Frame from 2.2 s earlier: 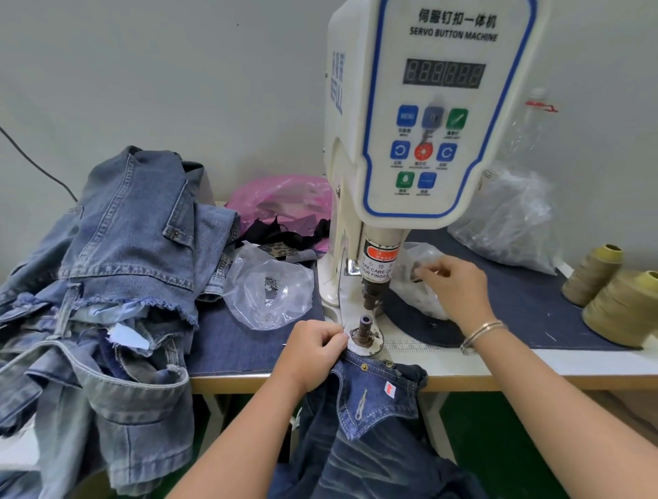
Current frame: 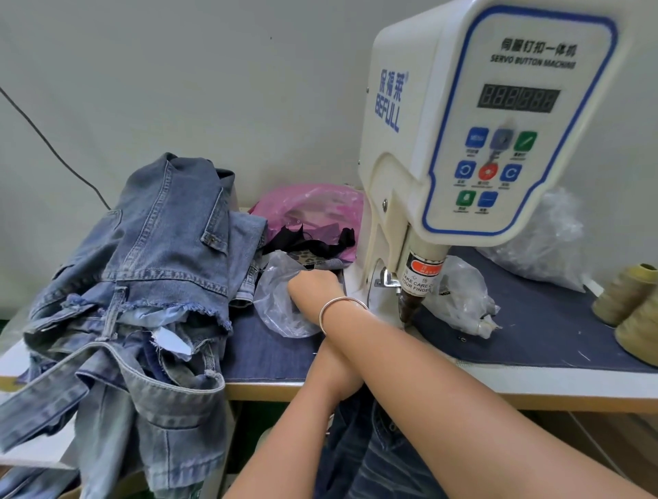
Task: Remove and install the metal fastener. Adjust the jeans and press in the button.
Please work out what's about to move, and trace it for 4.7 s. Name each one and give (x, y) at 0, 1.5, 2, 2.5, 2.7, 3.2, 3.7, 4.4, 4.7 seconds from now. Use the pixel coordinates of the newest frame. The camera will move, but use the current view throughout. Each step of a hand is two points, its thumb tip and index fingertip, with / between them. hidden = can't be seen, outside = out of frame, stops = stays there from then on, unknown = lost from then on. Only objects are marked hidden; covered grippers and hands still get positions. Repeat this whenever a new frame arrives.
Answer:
dark blue jeans: (375, 453) (401, 466) (400, 462) (411, 452) (422, 457) (434, 466) (407, 449) stops
left hand: (350, 355)/(345, 325) (375, 351)/(355, 361) (373, 348)/(354, 359) (340, 333)/(355, 341) (397, 396)/(411, 382) (397, 365)/(415, 359) (397, 352)/(386, 367) (394, 347)/(384, 361) (392, 349)/(383, 363)
right hand: (304, 293)/(298, 288) (396, 327)/(402, 332) (416, 388)/(402, 374) (410, 352)/(439, 386) (413, 347)/(436, 383) (447, 376)/(426, 342) (429, 341)/(411, 348) stops

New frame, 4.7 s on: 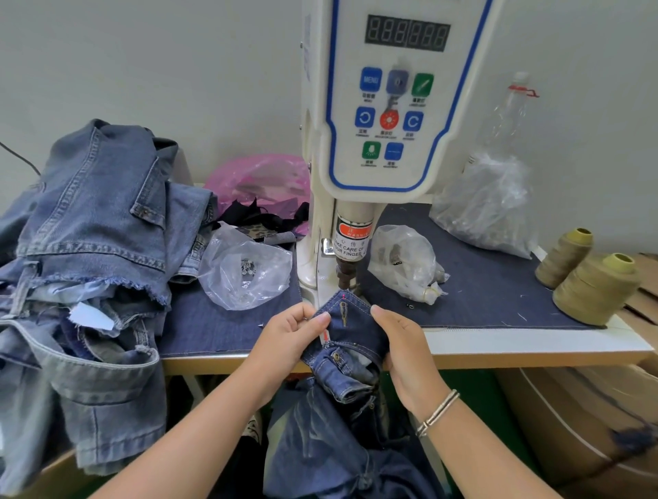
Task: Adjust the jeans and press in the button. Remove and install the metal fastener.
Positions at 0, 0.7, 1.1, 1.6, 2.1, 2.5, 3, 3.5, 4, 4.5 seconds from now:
dark blue jeans: (339, 412) (340, 413) (341, 412) (362, 418) (344, 400) (316, 379) (310, 378) (307, 390) (305, 391) (302, 399)
left hand: (330, 316)/(324, 330) (333, 315)/(325, 330) (333, 315)/(326, 330) (336, 316)/(351, 333) (317, 285)/(317, 314) (254, 271)/(255, 302) (244, 276)/(248, 304) (245, 299)/(252, 314) (245, 296)/(253, 318) (255, 296)/(252, 310)
right hand: (368, 308)/(350, 315) (368, 309)/(350, 315) (367, 307)/(349, 315) (396, 285)/(383, 304) (413, 234)/(434, 262) (401, 260)/(395, 262) (375, 275)/(385, 266) (378, 267)/(374, 269) (346, 293)/(348, 300) (352, 288)/(342, 293)

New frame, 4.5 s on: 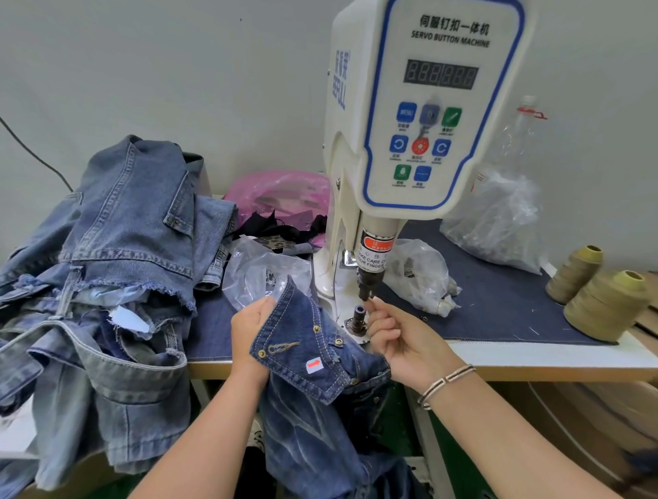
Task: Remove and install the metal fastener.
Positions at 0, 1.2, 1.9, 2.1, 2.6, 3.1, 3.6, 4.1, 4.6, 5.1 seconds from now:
dark blue jeans: (321, 406) (302, 400) (302, 403) (303, 404) (312, 395) (309, 401) (309, 401) (308, 401) (308, 401) (346, 389)
small metal tack: hidden hidden hidden hidden (329, 302) (363, 305) (361, 306) (361, 310) (360, 305) hidden
left hand: (275, 304)/(274, 318) (282, 311)/(275, 329) (281, 309)/(277, 331) (280, 308)/(277, 332) (283, 315)/(274, 333) (284, 314)/(276, 334) (283, 315)/(275, 334) (284, 313)/(277, 335) (284, 311)/(276, 334) (337, 264)/(311, 305)
right hand: (370, 299)/(362, 303) (284, 273)/(277, 273) (286, 273)/(276, 273) (282, 272)/(273, 269) (329, 300)/(328, 311) (363, 302)/(370, 315) (360, 304)/(370, 308) (368, 308)/(359, 303) (363, 310)/(358, 308) (360, 306)/(342, 324)

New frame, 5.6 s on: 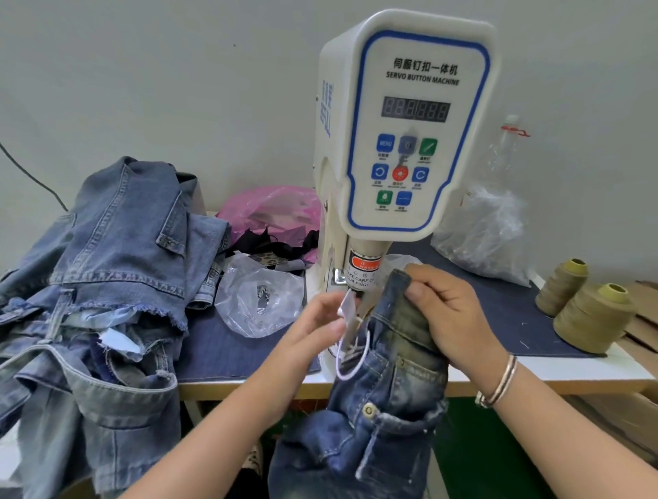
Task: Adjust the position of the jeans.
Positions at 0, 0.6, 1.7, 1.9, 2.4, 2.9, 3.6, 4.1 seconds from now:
dark blue jeans: (370, 412) (371, 424) (342, 417) (336, 413) (332, 414) (330, 417) (334, 418) (337, 419)
left hand: (351, 320)/(364, 297) (324, 346)/(368, 298) (329, 328)/(329, 325) (316, 322)/(319, 322) (328, 323)/(325, 317) (324, 322)/(323, 317) (341, 319)/(346, 325) (334, 321)/(344, 323)
right hand: (404, 285)/(381, 279) (375, 331)/(366, 331) (358, 306)/(351, 316) (360, 317)/(358, 303) (362, 322)/(371, 317) (360, 318)/(369, 315) (363, 306)/(371, 303) (367, 317)/(376, 314)

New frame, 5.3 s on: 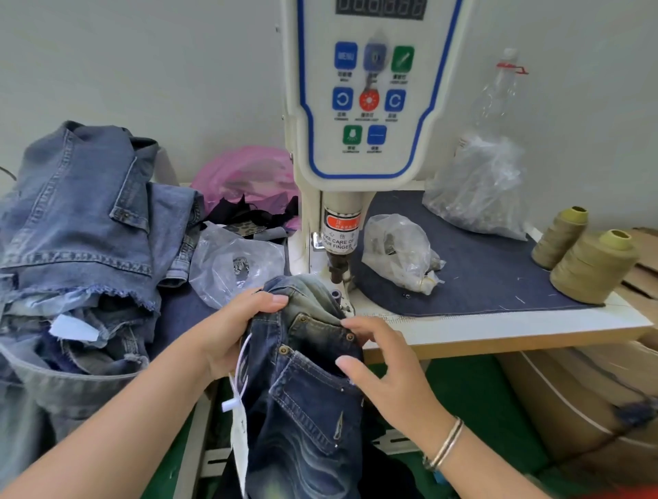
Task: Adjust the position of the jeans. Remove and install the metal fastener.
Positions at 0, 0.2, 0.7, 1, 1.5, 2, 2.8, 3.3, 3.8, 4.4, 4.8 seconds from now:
dark blue jeans: (306, 396) (299, 400) (323, 407) (327, 412) (321, 397) (321, 390) (320, 397) (319, 398) (318, 400) (315, 411) (290, 400)
left hand: (283, 310)/(303, 308) (275, 308)/(282, 326) (283, 284)/(283, 261) (328, 326)/(325, 314) (326, 309)/(325, 303) (322, 303)/(324, 299) (319, 300)/(321, 304) (320, 303)/(319, 307) (320, 303)/(320, 307) (319, 324)/(323, 312) (280, 306)/(286, 303)
right hand: (333, 358)/(334, 330) (314, 358)/(314, 341) (353, 304)/(358, 305) (340, 305)/(342, 306) (343, 298)/(343, 297) (346, 290)/(344, 292) (347, 295)/(347, 293) (354, 298)/(365, 292) (353, 296)/(367, 294) (346, 310)/(356, 310) (410, 249)/(402, 248)

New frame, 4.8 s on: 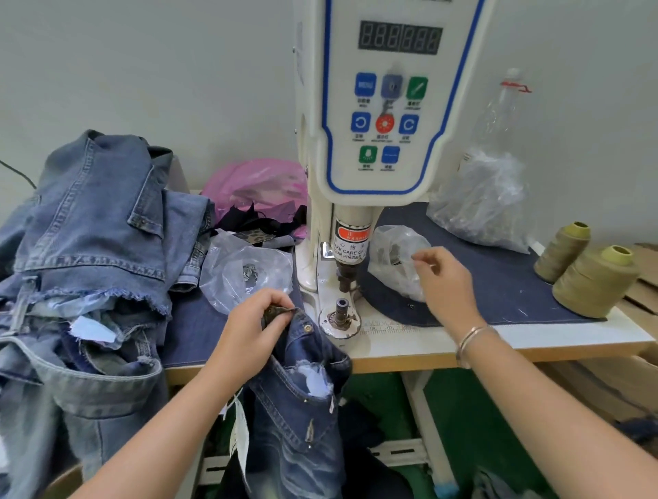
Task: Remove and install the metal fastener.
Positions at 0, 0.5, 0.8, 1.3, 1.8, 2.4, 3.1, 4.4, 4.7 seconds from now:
left hand: (288, 313)/(295, 311) (284, 314)/(283, 301) (284, 315)/(281, 299) (285, 314)/(280, 300) (284, 314)/(279, 302) (281, 316)/(282, 302) (276, 323)/(275, 326) (286, 317)/(279, 317) (285, 316)/(279, 316)
right hand: (415, 260)/(408, 259) (379, 275)/(384, 262) (390, 257)/(391, 261) (335, 297)/(334, 297) (351, 295)/(340, 283) (254, 272)/(250, 270) (256, 265)/(247, 259) (359, 306)/(357, 292) (348, 301)/(353, 292)

